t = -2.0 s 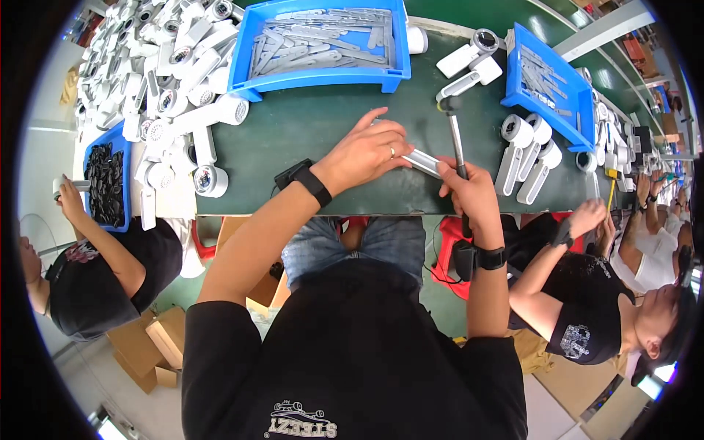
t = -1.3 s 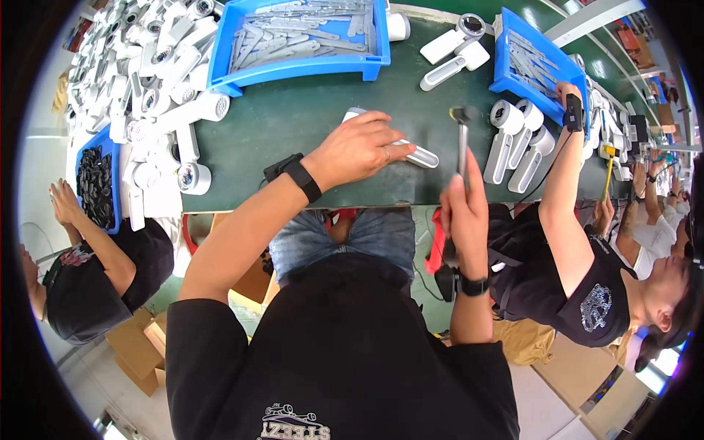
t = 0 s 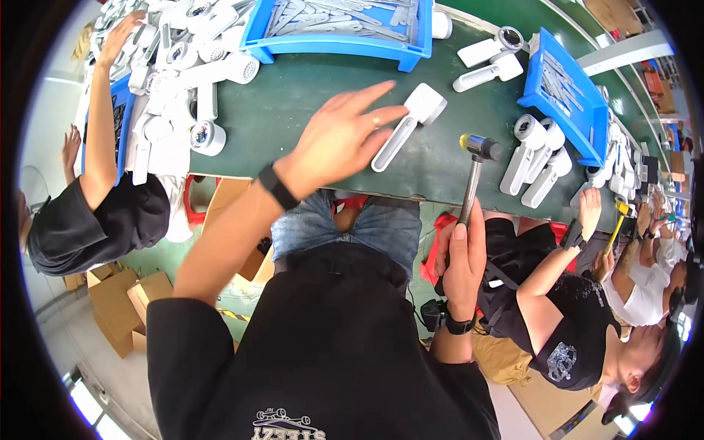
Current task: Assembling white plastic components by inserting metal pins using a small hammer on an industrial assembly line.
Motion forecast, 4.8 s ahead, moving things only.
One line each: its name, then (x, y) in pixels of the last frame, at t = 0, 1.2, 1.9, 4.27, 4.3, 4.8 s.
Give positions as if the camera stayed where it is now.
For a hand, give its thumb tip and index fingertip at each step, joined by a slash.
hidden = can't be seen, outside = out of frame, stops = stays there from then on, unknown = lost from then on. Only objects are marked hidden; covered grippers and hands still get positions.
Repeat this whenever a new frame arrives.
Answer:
small mallet hammer: (472, 189) (447, 149) (464, 163) (381, 182) (367, 177) (510, 169)
gray plastic strip: (394, 144) (396, 123) (395, 123) hidden hidden hidden
left hand: (383, 146)/(400, 121) (369, 136)/(388, 121) (370, 137)/(385, 110) (503, 325)/(537, 314) (504, 307)/(539, 306) (283, 84)/(286, 68)
right hand: (456, 226)/(469, 193) (431, 191)/(446, 154) (440, 210)/(463, 166) (338, 283)/(291, 251) (329, 293)/(284, 264) (499, 188)/(518, 174)

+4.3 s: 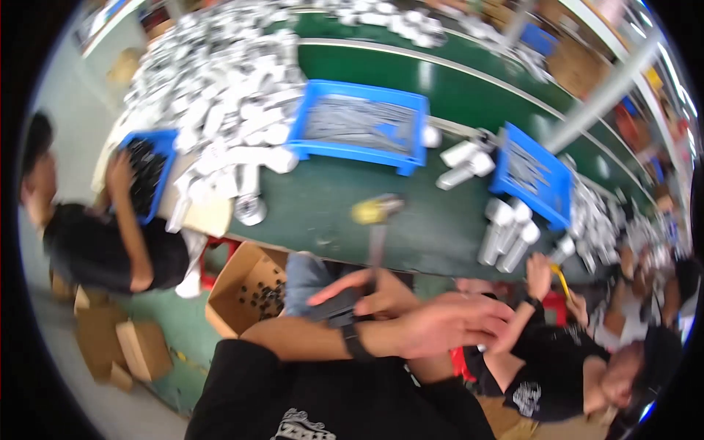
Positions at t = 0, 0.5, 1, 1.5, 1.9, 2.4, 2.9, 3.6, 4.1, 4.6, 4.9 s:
small mallet hammer: (376, 244) (483, 243) (456, 243) (447, 236) (465, 244) (444, 237) (486, 246) (422, 216) (436, 216) (439, 217) (441, 209)
white plastic fan housing: (493, 230) (493, 230) (419, 226) (398, 217) (398, 217) (399, 220) (395, 215) (389, 214) stops
gray plastic strip: hidden hidden hidden (407, 227) (410, 249) (413, 233) (441, 244) (402, 226) stops
left hand: (471, 319)/(500, 318) (314, 181)/(316, 169) (316, 128)/(309, 127) (389, 223)/(400, 210) (403, 253)/(409, 240) (399, 240)/(405, 215) (393, 196)/(378, 194) (385, 228)/(394, 210) (391, 226)/(397, 206) (390, 225)/(394, 199) (390, 226)/(395, 213)
right hand: (352, 315)/(316, 302) (475, 259)/(489, 245) (444, 254)/(451, 249) (416, 248)/(424, 228) (429, 258)/(429, 253) (431, 243)/(431, 236) (456, 253)/(453, 246) (417, 232)/(415, 228) (422, 234)/(418, 227) stops

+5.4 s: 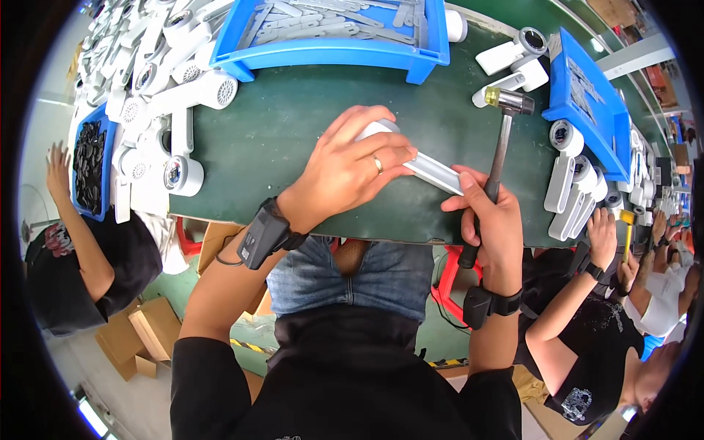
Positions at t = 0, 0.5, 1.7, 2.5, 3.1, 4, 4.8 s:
small mallet hammer: (499, 156) (492, 158) (471, 225) (426, 188) (433, 182) (352, 211) (549, 201)
white plastic fan housing: (414, 159) (426, 165) (422, 179) (337, 163) (325, 162) (337, 160) hidden
white plastic fan housing: (562, 163) (562, 163) (562, 163) (562, 163) (562, 163) (562, 163) (537, 167)
gray plastic strip: (433, 172) (433, 174) (436, 175) (348, 150) (343, 154) (341, 156) hidden
left hand: (403, 170)/(410, 152) (411, 179)/(433, 167) (412, 171)/(433, 167) (333, 175)/(341, 149) (336, 174)/(328, 129) (347, 176)/(290, 104) (164, 41)/(151, 31)
right hand: (466, 170)/(453, 172) (459, 177)/(452, 177) (466, 266)/(487, 225) (426, 249)/(439, 196) (419, 256)/(438, 197) (366, 259)/(364, 201) (522, 219)/(528, 197)

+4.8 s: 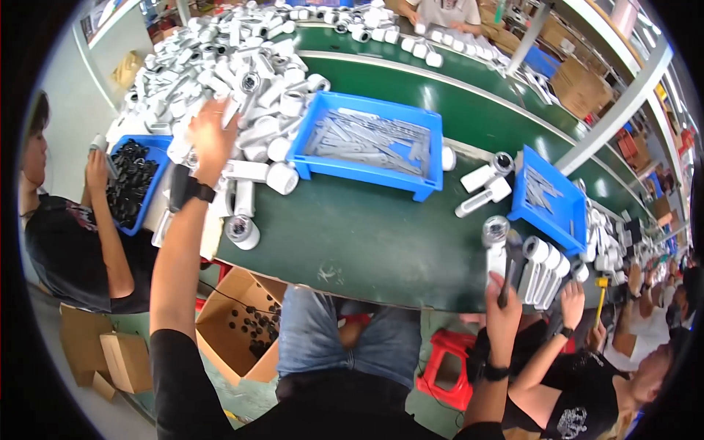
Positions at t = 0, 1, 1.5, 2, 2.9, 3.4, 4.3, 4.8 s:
small mallet hammer: (509, 275) (467, 248) (459, 243) (456, 247) (440, 237) (450, 250) (443, 296) (449, 293)
white plastic fan housing: (496, 251) (400, 254) (400, 254) (405, 255) (404, 256) (405, 256) (406, 258) (412, 256)
gray plastic strip: hidden hidden (419, 249) (418, 260) (417, 261) (422, 264) (416, 262) (422, 260)
left hand: (240, 116)/(233, 101) (356, 131)/(360, 126) (409, 240)/(426, 217) (403, 269)/(407, 249) (399, 265)/(402, 254) (406, 269)/(416, 262) (407, 266)/(423, 233) (410, 265)/(423, 217)
right hand: (489, 291)/(493, 275) (443, 258)/(443, 244) (430, 256)/(432, 246) (435, 263)/(434, 265) (432, 259)/(436, 253) (431, 263)/(432, 263) (440, 326)/(447, 300) (446, 323)/(455, 295)

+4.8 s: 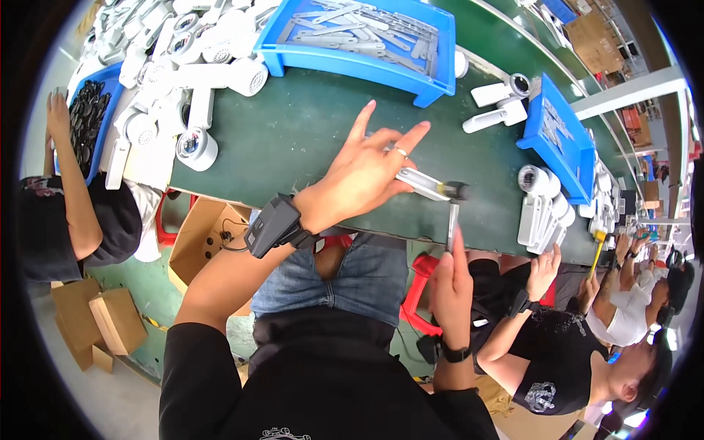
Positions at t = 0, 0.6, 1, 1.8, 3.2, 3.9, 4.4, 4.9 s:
small mallet hammer: (452, 225) (517, 218) (508, 215) (453, 181) (447, 173) (444, 224) (434, 209) (507, 225)
white plastic fan housing: (529, 202) (507, 197) (501, 187) (392, 152) (388, 167) (396, 165) (390, 162) (367, 147)
left hand: (407, 187)/(431, 129) (192, 13)/outside (271, 11)/(275, 8) (416, 174)/(414, 174) (393, 181)/(403, 168) (397, 183)/(405, 178) (390, 173)/(431, 105) (366, 162)/(385, 151)
right hand: (446, 262)/(457, 229) (508, 239)/(516, 233) (501, 233)/(508, 222) (419, 200)/(417, 185) (424, 182)/(419, 181) (447, 259)/(462, 222) (428, 249)/(444, 206) (494, 240)/(499, 230)

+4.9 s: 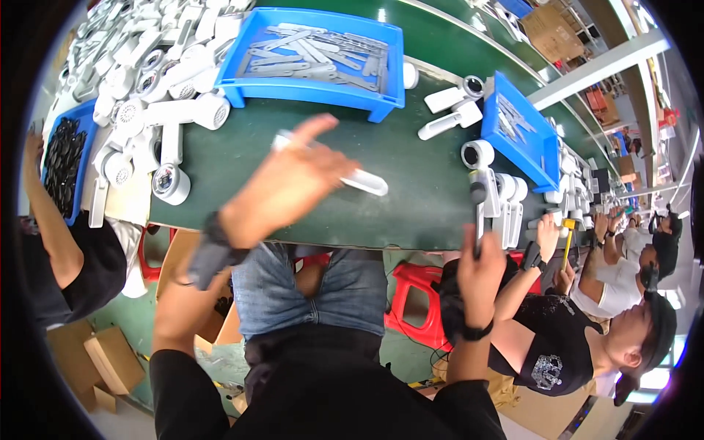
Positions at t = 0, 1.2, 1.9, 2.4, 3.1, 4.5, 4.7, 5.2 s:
small mallet hammer: (479, 225) (437, 202) (413, 178) (423, 181) (445, 230) (496, 229) (474, 223) (479, 217)
white plastic fan housing: (484, 174) (484, 174) (369, 187) (369, 187) (368, 185) (335, 157) hidden hidden
white plastic fan housing: (503, 209) (503, 209) (503, 209) (503, 209) (503, 209) (503, 209) (503, 209) (415, 205)
gray plastic strip: hidden (390, 182) (381, 195) (383, 195) (392, 195) hidden hidden hidden
left hand: (333, 181)/(350, 169) (356, 159)/(370, 159) (363, 202)/(366, 185) (366, 201)/(369, 185) (369, 202)/(384, 195) (312, 163)/(318, 137) (174, 71)/(173, 46) (246, 39)/(248, 36)
right hand: (467, 241)/(471, 231) (407, 209)/(417, 187) (395, 197)/(395, 193) (399, 190)/(399, 196) (432, 262)/(446, 225) (484, 247)/(492, 237) (476, 243)/(485, 232) (460, 225)/(445, 219)

